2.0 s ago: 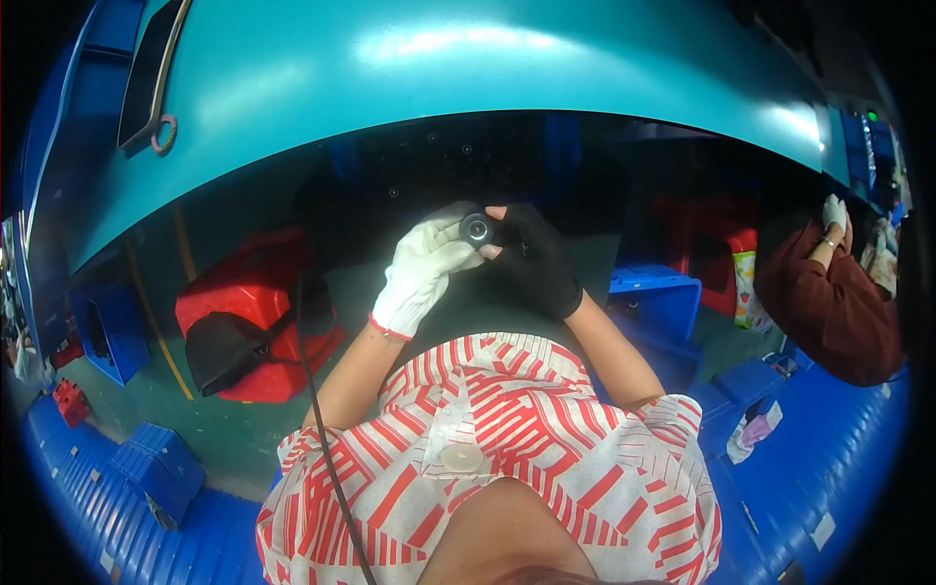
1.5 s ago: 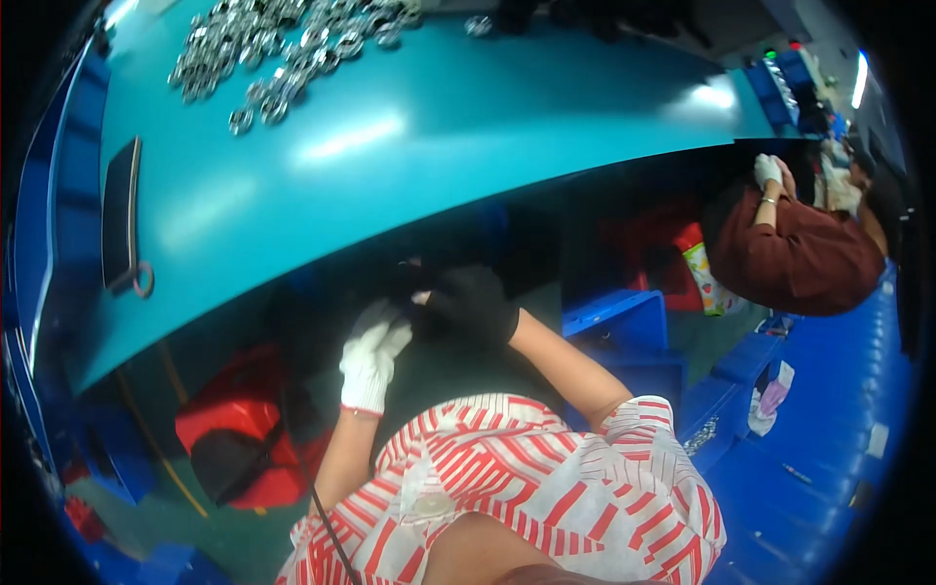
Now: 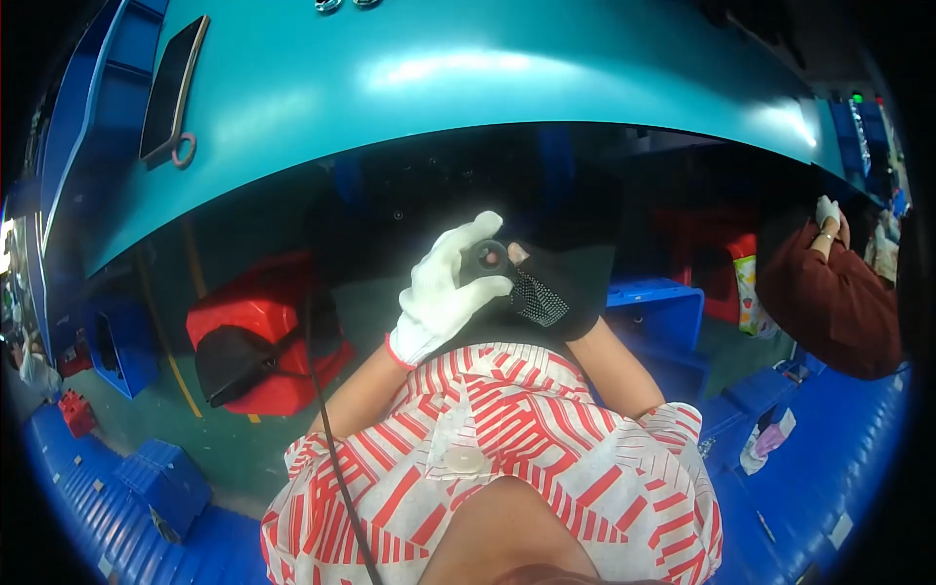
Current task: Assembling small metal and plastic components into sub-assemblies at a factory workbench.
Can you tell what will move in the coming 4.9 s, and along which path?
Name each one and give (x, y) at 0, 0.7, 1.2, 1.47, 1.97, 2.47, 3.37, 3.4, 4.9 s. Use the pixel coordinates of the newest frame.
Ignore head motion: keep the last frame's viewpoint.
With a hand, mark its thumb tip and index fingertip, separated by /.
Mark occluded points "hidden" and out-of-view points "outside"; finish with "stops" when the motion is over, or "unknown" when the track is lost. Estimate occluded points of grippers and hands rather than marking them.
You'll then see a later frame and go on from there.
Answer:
black rubber tire: (488, 257) (481, 244) (487, 240) (499, 246) (452, 230) (457, 230) (457, 227) (457, 227) (476, 259)
chrome wheel hub: outside outside outside outside outside (599, 6) (574, 9) (565, 30) (482, 264)
left hand: (500, 289)/(487, 225) (466, 254)/(465, 225) (472, 258)/(463, 224) (477, 271)/(488, 241) (437, 229)/(452, 211) (441, 230)/(456, 214) (435, 229)/(451, 212) (435, 229)/(451, 212) (482, 272)/(470, 236)
right hand: (518, 243)/(495, 254) (491, 268)/(498, 218) (493, 267)/(501, 218) (500, 266)/(500, 219) outside (602, 5)/(613, 5) (584, 31)/(582, 0) (576, 50)/(573, 14) (495, 263)/(489, 240)

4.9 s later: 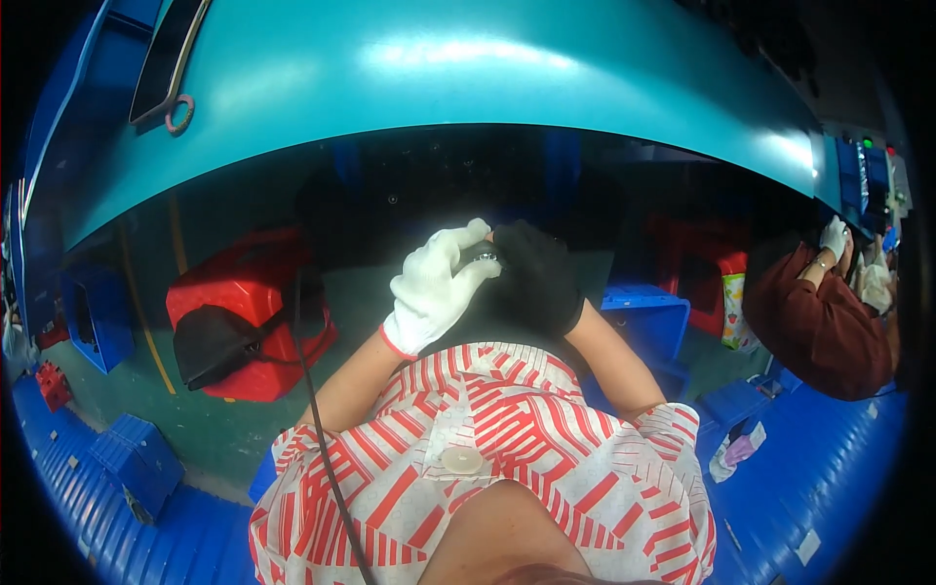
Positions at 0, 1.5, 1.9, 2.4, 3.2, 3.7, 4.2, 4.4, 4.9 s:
black rubber tire: (480, 253) (471, 246) (473, 243) (470, 239) (466, 237) (471, 245) stops
chrome wheel hub: (486, 259) hidden hidden (470, 239) (466, 235) (472, 245) (473, 244) (478, 256) hidden
left hand: (485, 268)/(475, 229) (478, 251)/(469, 232) (476, 247)/(476, 230) (477, 244)/(475, 231) (466, 235)/(476, 225) (466, 240)/(467, 236) (465, 240)/(471, 230) (473, 249)/(471, 230) (483, 264)/(472, 226)
right hand: (499, 259)/(496, 235) (484, 267)/(476, 233) (491, 255)/(485, 225) (483, 263)/(480, 228) (489, 257)/(477, 226) (476, 264)/(477, 233) (486, 261)/(485, 229) (490, 248)/(483, 235) (487, 246)/(481, 238)

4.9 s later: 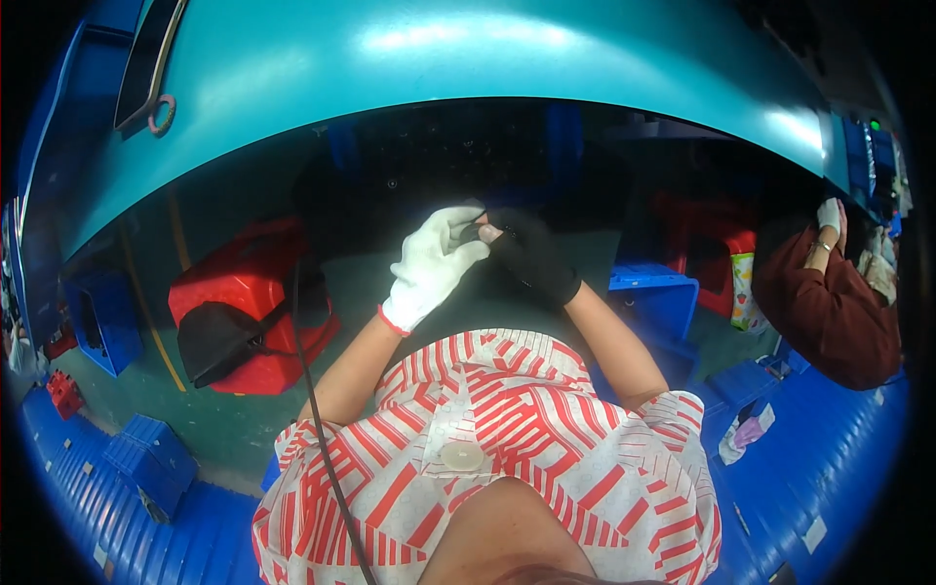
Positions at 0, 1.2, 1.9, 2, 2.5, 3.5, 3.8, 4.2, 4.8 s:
black rubber tire: (471, 231) (476, 165) hidden hidden hidden hidden hidden hidden hidden
black rubber tire: hidden hidden outside (604, 71) (464, 221) (420, 217) (430, 208) (453, 210) (448, 228)
chrome wheel hub: hidden outside outside outside outside outside outside (466, 211) (467, 228)
left hand: (485, 247)/(473, 208) (438, 216)/(441, 201) (443, 215)/(445, 196) (444, 215)/(442, 191) (477, 252)/(473, 190) (411, 224)/(415, 197) (422, 220)/(423, 185) (461, 230)/(459, 186) (475, 235)/(454, 200)
right hand: (488, 228)/(482, 220) (496, 204)/(504, 171) outside (623, 73)/(608, 32) (487, 210)/(462, 188) outside outside (485, 228)/(477, 199) (488, 235)/(468, 200)

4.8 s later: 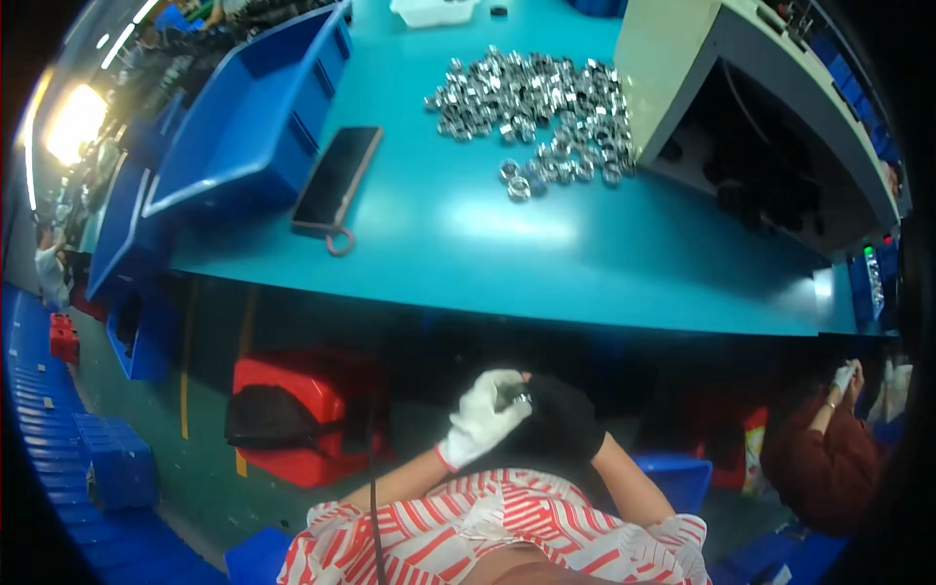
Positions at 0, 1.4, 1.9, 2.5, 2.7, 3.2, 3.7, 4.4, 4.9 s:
black rubber tire: (509, 395) (497, 376) (489, 375) (482, 385) (481, 382) (499, 382) (501, 387) (507, 404) (504, 406)
chrome wheel hub: (522, 398) (500, 377) (492, 372) (494, 378) (495, 379) (498, 384) (502, 396) (507, 412) (503, 413)
left hand: (527, 404)/(517, 376) (501, 381)/(507, 381) (498, 380)/(496, 374) (495, 391)/(495, 389) (492, 386)/(491, 374) (499, 390)/(498, 371) (505, 398)/(505, 376) (503, 411)/(503, 387) (509, 421)/(503, 383)
right hand: (537, 405)/(529, 377) (513, 387)/(508, 373) (507, 392)/(499, 372) (501, 401)/(495, 379) (502, 401)/(497, 376) (507, 402)/(508, 369) (513, 400)/(506, 382) (520, 401)/(515, 387) (514, 404)/(509, 402)

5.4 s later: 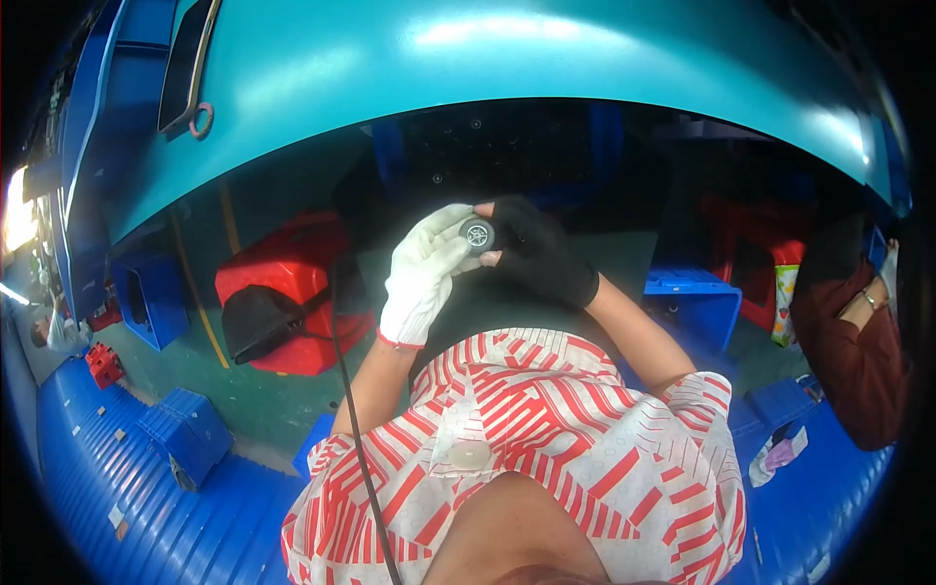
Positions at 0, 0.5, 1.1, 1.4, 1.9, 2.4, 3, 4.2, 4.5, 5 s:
black rubber tire: hidden hidden hidden hidden (571, 146) (502, 228) (501, 220) (468, 223) (478, 221) (480, 228)
left hand: (461, 235)/(467, 209) (463, 228)/(471, 209) (463, 218)/(462, 202) (465, 223)/(467, 208) (489, 213)/(495, 190) (478, 232)/(487, 204) (451, 233)/(457, 207) (456, 228)/(459, 203) (469, 224)/(472, 198) (470, 232)/(473, 206)
right hand: (493, 257)/(484, 217) (493, 256)/(488, 217) outside outside (579, 182)/(607, 84) (516, 254)/(516, 180) (528, 201)/(501, 217) outside outside outside

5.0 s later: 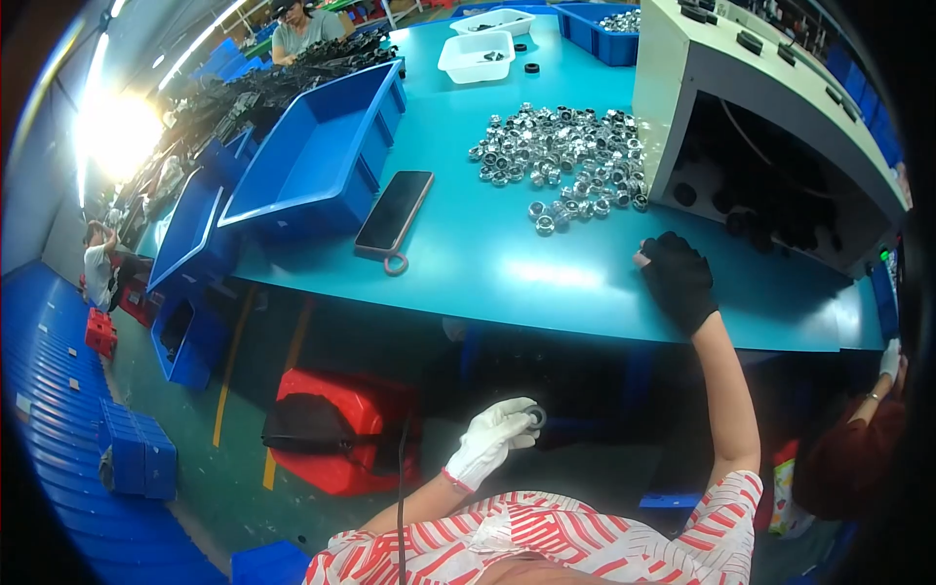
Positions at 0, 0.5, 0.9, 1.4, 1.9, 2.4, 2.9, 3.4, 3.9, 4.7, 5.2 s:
black rubber tire: (534, 417) (527, 401) (536, 419) (524, 426) (530, 426) (536, 427) (542, 427) (542, 419) (548, 415) (558, 408) (555, 425)
chrome wheel hub: (642, 252) (560, 389) (546, 417) (534, 429) hidden hidden hidden hidden hidden (560, 405) (559, 420)
left hand: (528, 417)/(533, 402) (521, 404)/(524, 386) (532, 427)/(533, 405) (535, 441)/(524, 396) (541, 453)/(541, 438) (539, 451)/(539, 438) (537, 422)/(547, 414) (555, 426)/(554, 409) (551, 423)/(550, 417) (544, 402)/(555, 400) (558, 428)/(561, 414)
right hand: (646, 260)/(653, 253) (564, 411)/(569, 382) (551, 434)/(554, 415) (542, 438)/(540, 408) (540, 465)/(541, 449) (531, 466)/(539, 449) (542, 443)/(544, 425) (556, 434)/(554, 412) (557, 429)/(555, 411) (565, 417)/(562, 394) (553, 441)/(566, 412)

